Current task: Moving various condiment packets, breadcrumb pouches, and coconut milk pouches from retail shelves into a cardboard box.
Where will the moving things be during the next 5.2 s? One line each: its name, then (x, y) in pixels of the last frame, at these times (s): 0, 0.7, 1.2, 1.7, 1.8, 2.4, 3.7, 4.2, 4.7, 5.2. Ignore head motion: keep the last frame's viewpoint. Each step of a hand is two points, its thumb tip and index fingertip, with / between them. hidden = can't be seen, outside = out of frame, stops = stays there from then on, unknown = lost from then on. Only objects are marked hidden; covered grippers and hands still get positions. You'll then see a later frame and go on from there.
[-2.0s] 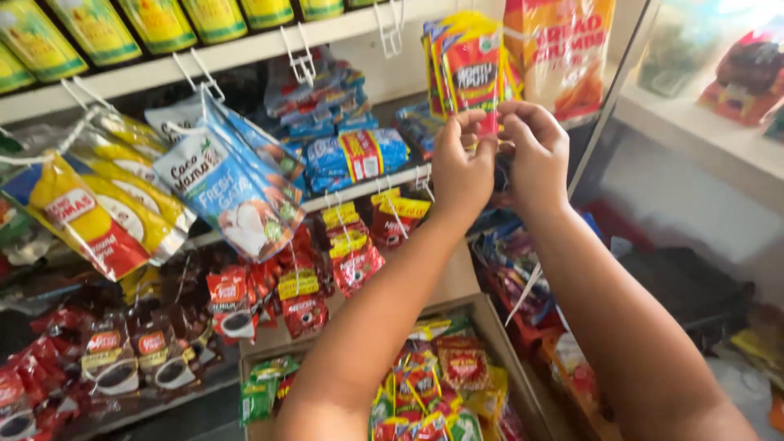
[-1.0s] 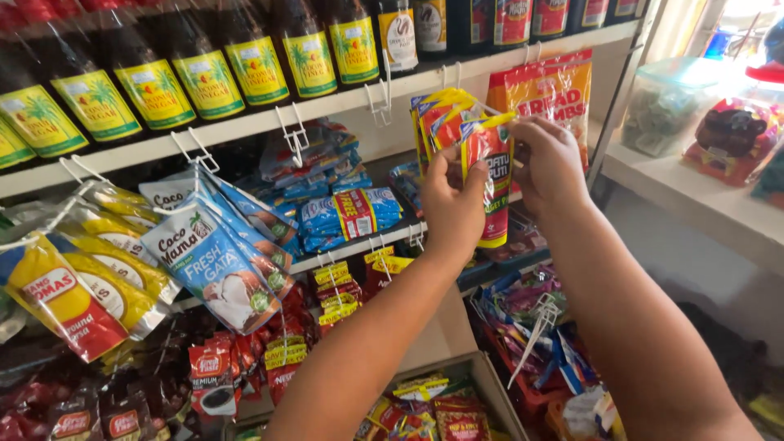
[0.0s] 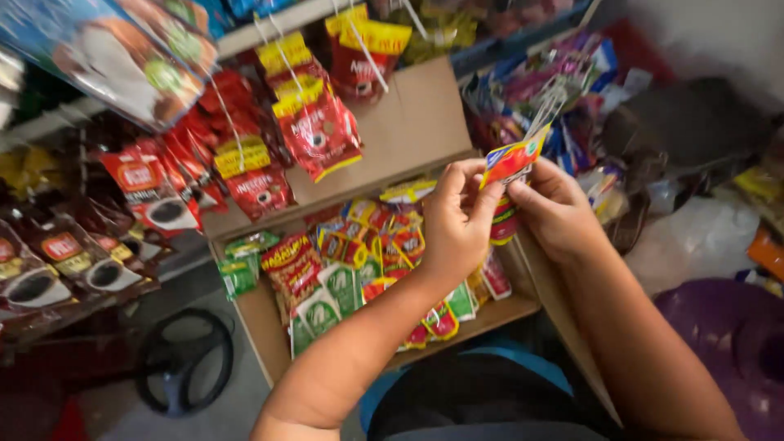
red and yellow Datu Puti pouch: (507, 184) (434, 300) (424, 305) (424, 305) (424, 305) (424, 305) (424, 305) (424, 305) hidden hidden
red and yellow Datu Puti pouch: outside outside outside outside outside outside (449, 78) (417, 250) (367, 270) (367, 270)
left hand: (498, 183)/(491, 171) (432, 290)/(417, 273) (448, 234)/(449, 227) outside outside outside (471, 121)/(469, 112) (417, 272)/(411, 267) (434, 235)/(435, 230) outside
right hand: (515, 183)/(502, 164) (449, 286)/(459, 267) (451, 237)/(441, 233) outside outside outside (505, 139)/(485, 127) (444, 278)/(437, 273) (441, 234)/(434, 230) outside

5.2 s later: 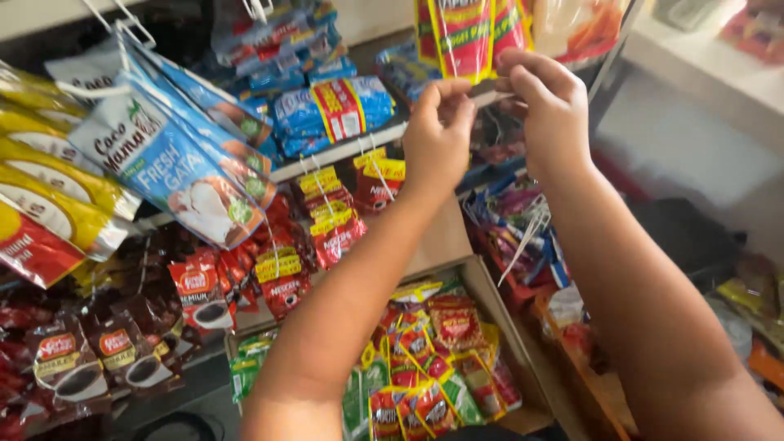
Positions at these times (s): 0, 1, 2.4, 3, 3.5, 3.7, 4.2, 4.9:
red and yellow Datu Puti pouch: (466, 27) (501, 45) (458, 291) (439, 396) (462, 397) (462, 397) hidden hidden
red and yellow Datu Puti pouch: hidden hidden hidden hidden hidden (480, 78) (480, 78) (482, 44)
left hand: (470, 100)/(466, 88) (480, 39)/(475, 46) (446, 289)/(446, 286) (422, 397)/(417, 387) (442, 329)/(444, 325) (456, 277)/(458, 273) (464, 76)/(450, 56) (453, 34)/(442, 25)
right hand: (517, 74)/(505, 59) outside (478, 293)/(464, 288) (451, 394)/(443, 386) (445, 327)/(437, 321) (456, 268)/(446, 263) (518, 33)/(507, 21) outside

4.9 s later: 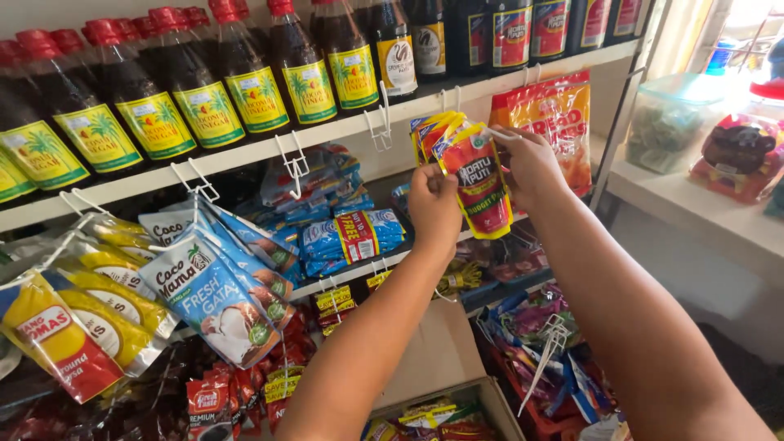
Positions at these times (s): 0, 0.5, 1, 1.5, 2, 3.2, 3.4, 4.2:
red and yellow Datu Puti pouch: (478, 181) (494, 191) (499, 189) (521, 324) outside outside stops
red and yellow Datu Puti pouch: hidden (447, 147) (447, 147) (447, 147) (447, 147) (447, 147) (447, 147) (461, 179)
left hand: (454, 176)/(445, 169) (477, 178)/(469, 173) (485, 174)/(479, 171) (511, 306)/(506, 305) outside (479, 327)/(480, 319) (483, 257)/(484, 249) (443, 170)/(435, 166)
right hand: (496, 131)/(489, 124) (516, 123)/(508, 138) (512, 126)/(511, 131) (534, 287)/(522, 272) outside (484, 319)/(468, 320) (489, 246)/(475, 249) (467, 141)/(461, 137)

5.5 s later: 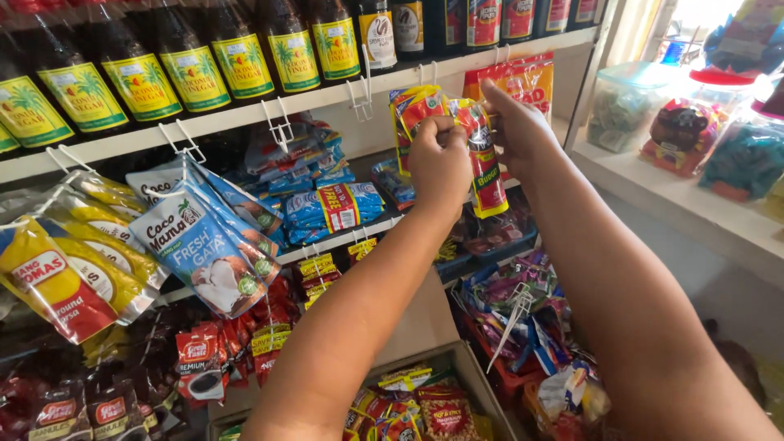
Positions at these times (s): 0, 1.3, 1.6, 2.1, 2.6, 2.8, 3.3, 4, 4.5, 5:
red and yellow Datu Puti pouch: (481, 159) (473, 413) outside outside outside stops
red and yellow Datu Puti pouch: (423, 113) (423, 113) (423, 113) (423, 113) (423, 113) (423, 113) (423, 113) (433, 144) (447, 149) (459, 153)
left hand: (461, 128)/(458, 129) (459, 417)/(458, 415) outside outside (457, 385)/(462, 382) (452, 320)/(457, 315) (440, 161)/(433, 150) (413, 131)/(405, 135) (431, 131)/(424, 134) (450, 116)/(446, 125)
right hand: (486, 87)/(484, 109) (476, 397)/(468, 398) outside outside (463, 385)/(451, 379) (459, 315)/(447, 312) (471, 145)/(462, 134) (463, 76)/(441, 95) (482, 78)/(468, 96) (471, 92)/(468, 94)

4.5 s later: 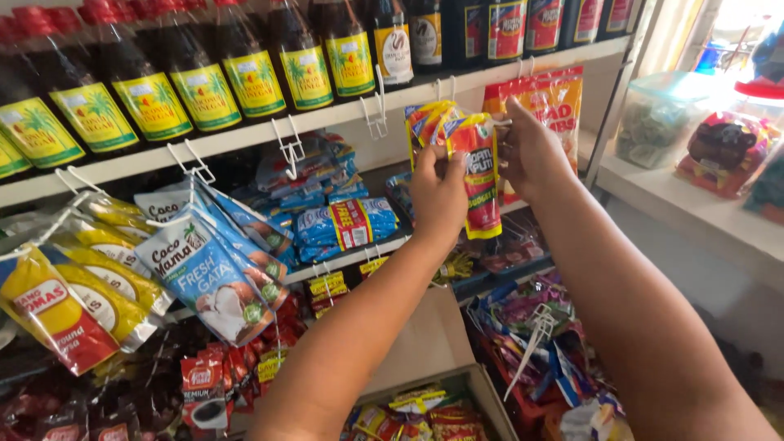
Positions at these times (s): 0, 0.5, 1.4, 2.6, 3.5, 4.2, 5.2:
red and yellow Datu Puti pouch: (478, 174) (491, 177) (512, 282) outside stops
red and yellow Datu Puti pouch: hidden hidden hidden hidden (462, 133) (455, 148) (476, 158)
left hand: (461, 155)/(454, 158) (483, 143)/(478, 151) (502, 275)/(500, 282) (482, 397)/(481, 393) (450, 153)/(433, 137) (433, 135)/(420, 128) (465, 105)/(462, 102)
right hand: (513, 103)/(499, 120) (502, 116)/(499, 119) (525, 303)/(498, 274) (495, 384)/(493, 374) (485, 111)/(478, 101) (468, 111)/(468, 113) (511, 94)/(507, 106)

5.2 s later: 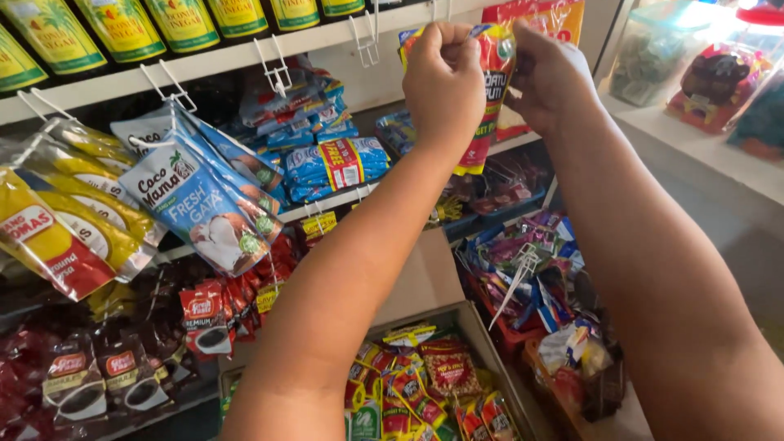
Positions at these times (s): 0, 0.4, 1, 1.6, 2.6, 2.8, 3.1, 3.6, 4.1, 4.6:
red and yellow Datu Puti pouch: (488, 98) (487, 136) (431, 385) (427, 418) (437, 383) hidden hidden hidden hidden hidden
red and yellow Datu Puti pouches: hidden hidden hidden hidden (453, 75) (464, 83) (468, 89) (469, 100) (471, 101) (488, 108)
left hand: (469, 41)/(466, 37) (462, 65)/(453, 71) (428, 391)/(416, 382) (420, 425)/(420, 415) (457, 114)/(448, 97) (453, 90)/(434, 69) (449, 78)/(428, 65) (450, 76)/(439, 58) (456, 74)/(447, 59) (470, 78)/(452, 63)

